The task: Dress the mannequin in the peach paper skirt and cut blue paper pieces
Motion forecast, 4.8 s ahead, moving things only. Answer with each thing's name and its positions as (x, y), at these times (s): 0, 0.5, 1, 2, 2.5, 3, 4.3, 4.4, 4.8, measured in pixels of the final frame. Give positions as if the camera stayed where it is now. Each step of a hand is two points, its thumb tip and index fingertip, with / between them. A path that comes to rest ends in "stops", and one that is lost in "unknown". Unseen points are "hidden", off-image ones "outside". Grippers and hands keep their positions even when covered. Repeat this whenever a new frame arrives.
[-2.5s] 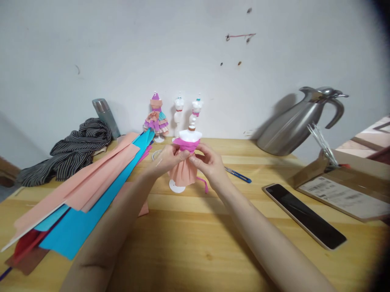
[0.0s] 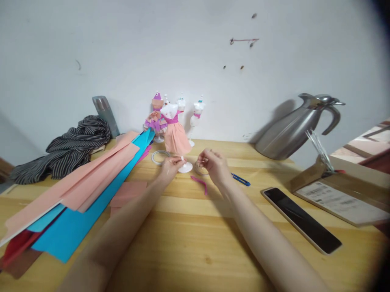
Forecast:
mannequin in peach paper skirt and magenta top: (176, 135) (180, 140) (187, 141) (193, 127) (195, 130) (193, 128) (220, 153) (219, 151) (216, 151)
blue-handled thread snips: (239, 178) (239, 178) (239, 178) (237, 175) (236, 170) (241, 152) (255, 141) stops
left hand: (188, 161)/(187, 164) (187, 165)/(188, 168) (187, 167)/(185, 170) (207, 161)/(198, 169) (208, 163)/(198, 170) (203, 163)/(196, 168) (206, 180)/(205, 185) (206, 179)/(203, 182) (204, 178)/(198, 182)
right hand: (204, 149)/(203, 157) (184, 162)/(192, 159) (200, 159)/(199, 167) (243, 184)/(237, 180) (239, 176)/(237, 175) (244, 155)/(230, 155) (228, 145)/(241, 152) (226, 145)/(240, 151) (228, 142)/(231, 145)

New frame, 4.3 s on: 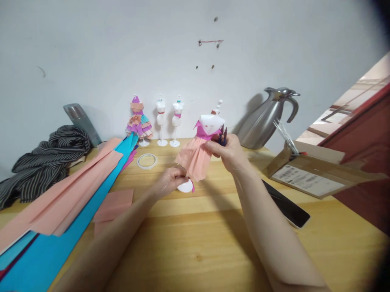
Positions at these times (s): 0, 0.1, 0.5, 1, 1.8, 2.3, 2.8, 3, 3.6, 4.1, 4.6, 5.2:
left hand: (190, 180)/(190, 184) (190, 178)/(188, 182) (188, 177)/(183, 183) (193, 184)/(193, 176) (191, 170)/(183, 162) (188, 164)/(184, 164) (181, 164)/(175, 164) (180, 164)/(176, 164) (174, 158)/(174, 163) (181, 162)/(176, 161) (179, 165)/(175, 164) (170, 164)/(173, 166)
right hand: (203, 143)/(216, 149) (202, 144)/(215, 148) (202, 140)/(207, 143) (207, 140)/(216, 142) (205, 142)/(211, 140) (204, 142)/(216, 145) (201, 142)/(209, 143) (199, 143)/(206, 143) (198, 145)/(205, 146) (203, 142)/(212, 144) (198, 145)/(203, 140) (199, 143)/(204, 140)

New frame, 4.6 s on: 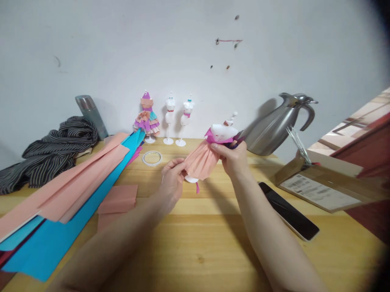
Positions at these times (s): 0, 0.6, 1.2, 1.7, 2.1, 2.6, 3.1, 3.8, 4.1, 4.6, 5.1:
mannequin in peach paper skirt and magenta top: (205, 155) (205, 155) (207, 158) (206, 155) (190, 143) (180, 138) (179, 141) (183, 144) stops
blue-handled thread snips: (236, 142) (236, 140) (236, 140) (232, 139) (222, 143) (214, 157) (202, 164) stops
left hand: (188, 163)/(183, 162) (177, 163)/(180, 164) (191, 177)/(188, 178) (198, 177)/(199, 183) (190, 168)/(191, 172) (183, 161)/(184, 164) (179, 162)/(180, 164) (181, 165)/(180, 170) stops
right hand: (209, 145)/(214, 141) (210, 143)/(215, 140) (217, 144)/(224, 148) (219, 138)/(220, 147) (215, 137)/(208, 138) (213, 162)/(205, 164) (203, 168)/(208, 175) (199, 164)/(209, 174) stops

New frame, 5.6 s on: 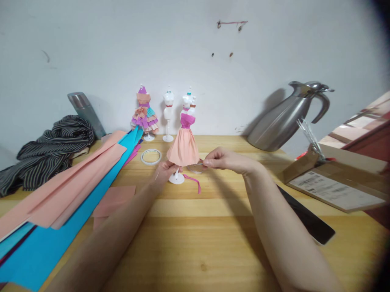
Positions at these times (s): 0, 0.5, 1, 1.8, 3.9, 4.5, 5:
blue-handled thread snips: (202, 162) (202, 163) (203, 163) (207, 167) (204, 167) (203, 169) (209, 174)
right hand: (202, 165)/(208, 173) (201, 166)/(210, 173) (202, 165)/(214, 170) (207, 170)/(224, 172) (204, 169)/(212, 176) (205, 173)/(210, 177) (209, 179)/(221, 179)

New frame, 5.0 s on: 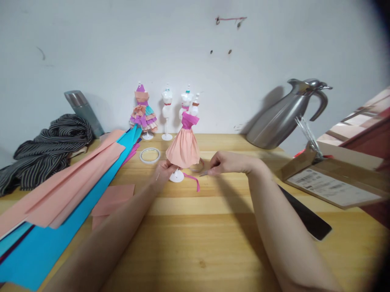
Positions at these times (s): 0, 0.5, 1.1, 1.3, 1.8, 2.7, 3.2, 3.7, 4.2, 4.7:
mannequin in peach paper skirt and magenta top: (184, 144) (178, 140) (178, 140) (178, 140) (174, 130) (181, 151) (179, 159) (184, 161) (173, 155) (175, 150)
blue-handled thread snips: (207, 172) (200, 168) (209, 170) (207, 171) (206, 165) (192, 197) (200, 195) (199, 192) (215, 197) (217, 179)
left hand: (180, 165)/(180, 168) (178, 161)/(177, 165) (177, 161)/(177, 166) (178, 162)/(178, 165) (177, 156)/(176, 159) (181, 180)/(181, 185) (183, 185)/(184, 190) (186, 190)/(187, 193) (179, 182)/(179, 187) (179, 181)/(177, 182)
right hand: (207, 177)/(219, 177) (198, 176)/(205, 175) (210, 178)/(205, 178) (208, 180)/(210, 172) (207, 174)/(216, 169) (196, 200)/(199, 212) (200, 193)/(217, 208) (198, 194)/(211, 207) (210, 204)/(214, 205) (213, 181)/(221, 183)

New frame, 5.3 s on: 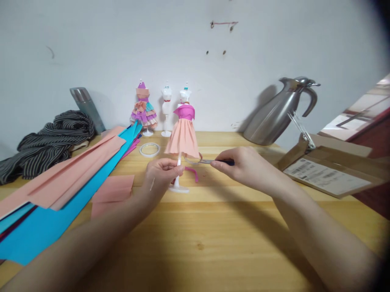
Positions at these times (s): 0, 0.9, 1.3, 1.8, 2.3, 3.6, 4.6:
blue-handled thread snips: (216, 162) (206, 162) stops
right hand: (210, 162)/(217, 171) (203, 161)/(216, 172) stops

